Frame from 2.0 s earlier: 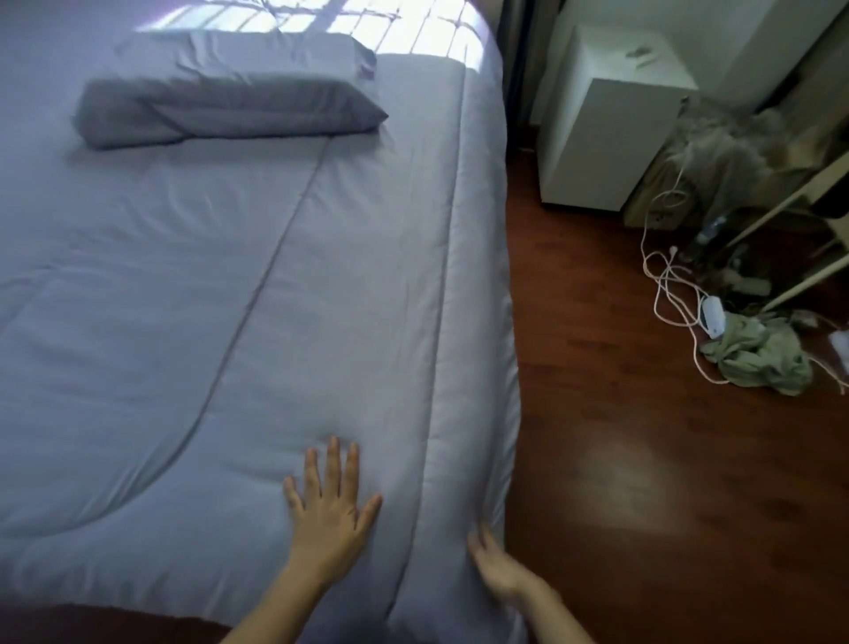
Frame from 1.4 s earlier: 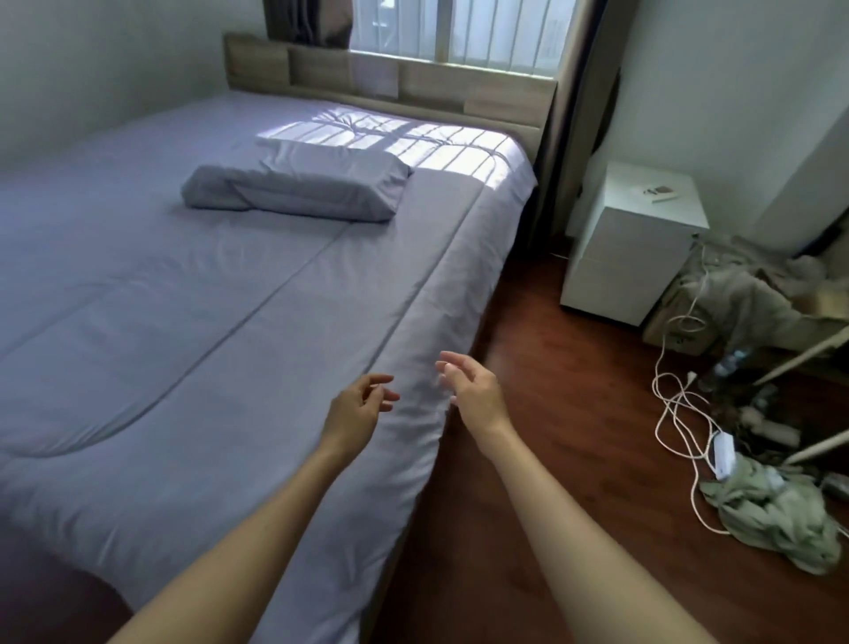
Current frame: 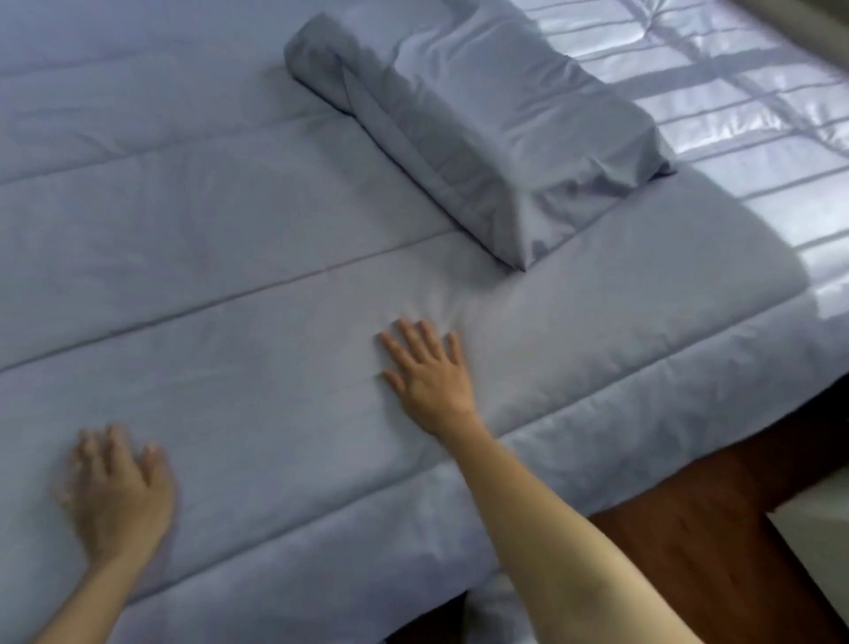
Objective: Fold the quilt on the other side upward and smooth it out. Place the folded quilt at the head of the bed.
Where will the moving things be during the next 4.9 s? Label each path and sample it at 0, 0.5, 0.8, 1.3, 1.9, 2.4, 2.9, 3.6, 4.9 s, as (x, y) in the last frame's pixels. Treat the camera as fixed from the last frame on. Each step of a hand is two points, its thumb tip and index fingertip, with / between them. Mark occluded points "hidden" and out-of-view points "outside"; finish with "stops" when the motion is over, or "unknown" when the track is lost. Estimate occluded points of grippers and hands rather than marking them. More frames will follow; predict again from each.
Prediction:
lavender pillow-like folded quilt: (478, 122) (478, 122) (478, 122) (478, 122) (483, 134) (521, 148) (582, 260) (552, 254) (561, 264)
left hand: (153, 454)/(119, 448) (575, 351)/(551, 323) (450, 424)/(411, 397) (505, 310)/(473, 303) (497, 187)/(473, 212) (525, 196)/(514, 215) (646, 391)/(574, 387) (575, 225)/(538, 206) (635, 293)/(586, 265)
right hand: (385, 372)/(384, 337) (742, 338)/(754, 320) (537, 361)/(531, 323) (659, 269)/(644, 244) (651, 112)/(643, 128) (686, 140)/(681, 148) (788, 311)/(746, 276) (602, 167)/(566, 152) (674, 260)/(658, 217)

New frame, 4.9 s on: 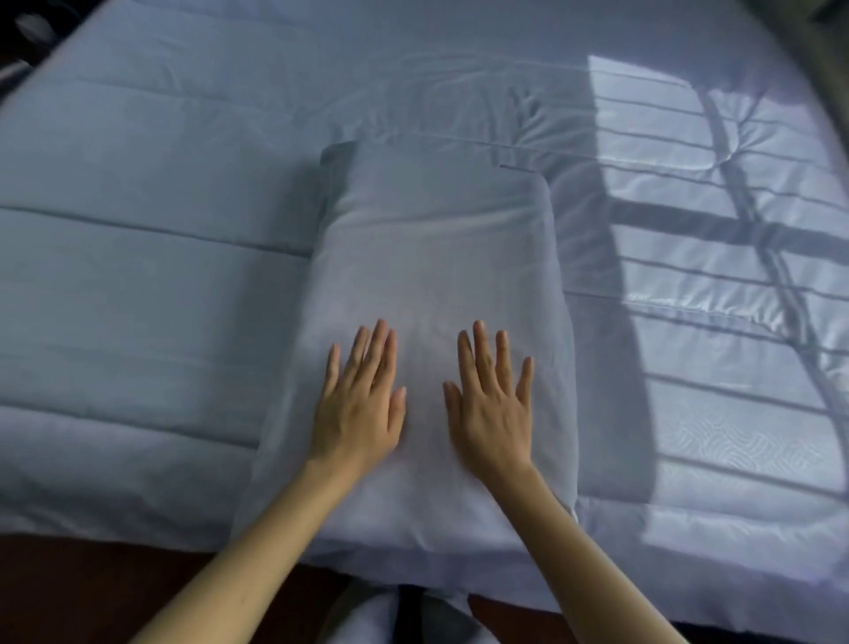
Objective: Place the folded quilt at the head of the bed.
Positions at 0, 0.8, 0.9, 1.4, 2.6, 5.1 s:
lavender pillow-like folded quilt: (427, 339) (427, 339) (427, 339) (427, 339) (427, 339) outside
left hand: (392, 394)/(375, 347) (393, 370)/(382, 327) (401, 355)/(388, 315) (426, 257)/(418, 224) (395, 317)/(391, 286) unknown
right hand: (450, 387)/(470, 341) (455, 347)/(475, 303) (442, 338)/(461, 296) (449, 258)/(463, 226) (460, 316)/(465, 286) outside

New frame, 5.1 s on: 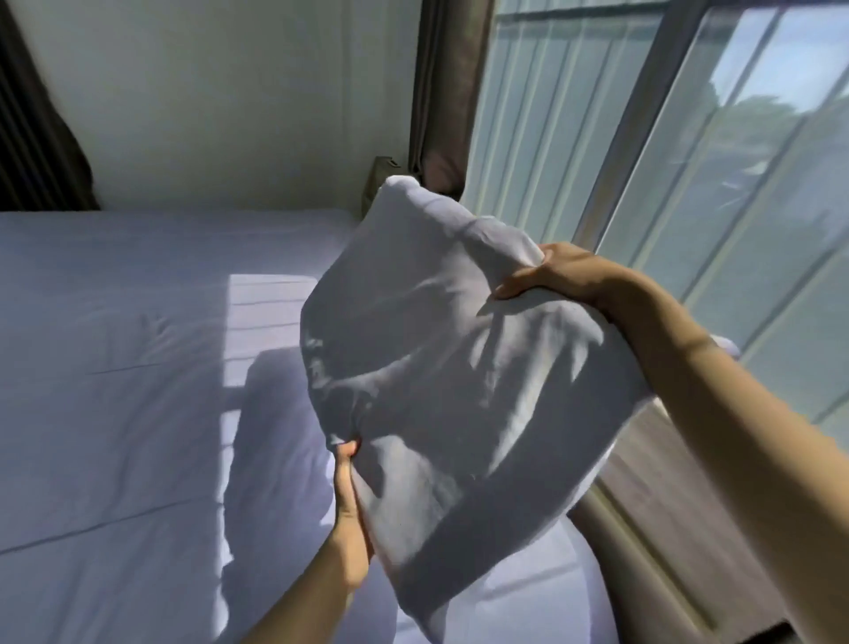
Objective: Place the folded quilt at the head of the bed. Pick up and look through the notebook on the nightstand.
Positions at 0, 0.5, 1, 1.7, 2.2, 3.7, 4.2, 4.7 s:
lavender pillow-like folded quilt: (471, 385) (517, 375) (516, 393) (510, 383) stops
right hand: (499, 290)/(507, 274) (550, 327)/(555, 315) (547, 336)/(554, 321) (619, 553)/(647, 521) outside unknown

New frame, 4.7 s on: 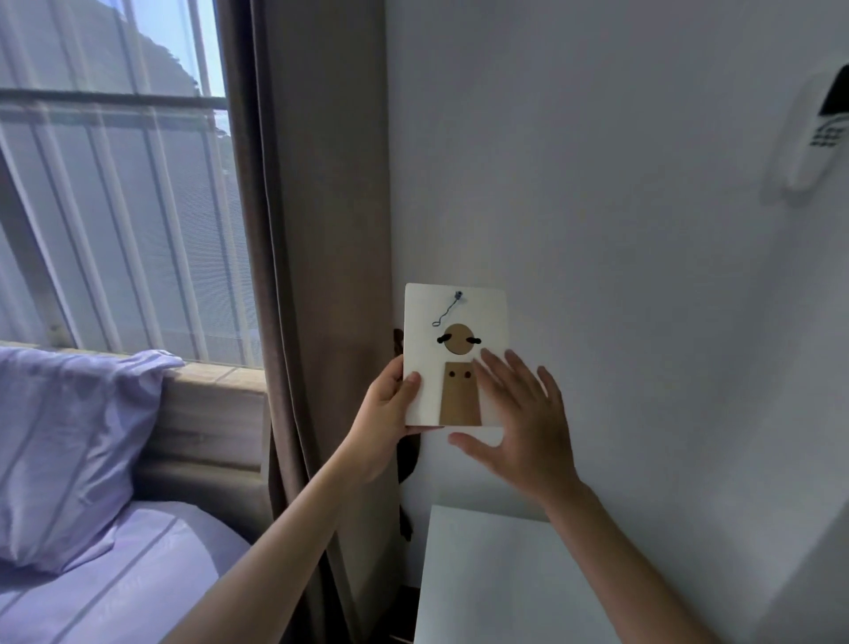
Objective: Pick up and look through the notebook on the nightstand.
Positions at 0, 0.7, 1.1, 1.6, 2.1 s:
white notebook-style frame with cartoon girl: (456, 355) (534, 355) (554, 380) (537, 361) (529, 394)
left hand: (420, 372)/(434, 355) (503, 405)/(501, 365) (516, 397)/(522, 364) (481, 374)/(467, 303) (480, 410)/(476, 356)
right hand: (455, 425)/(479, 362) (540, 339)/(519, 343) (582, 352)/(572, 335) (573, 329)/(593, 287) (567, 377)/(570, 350)

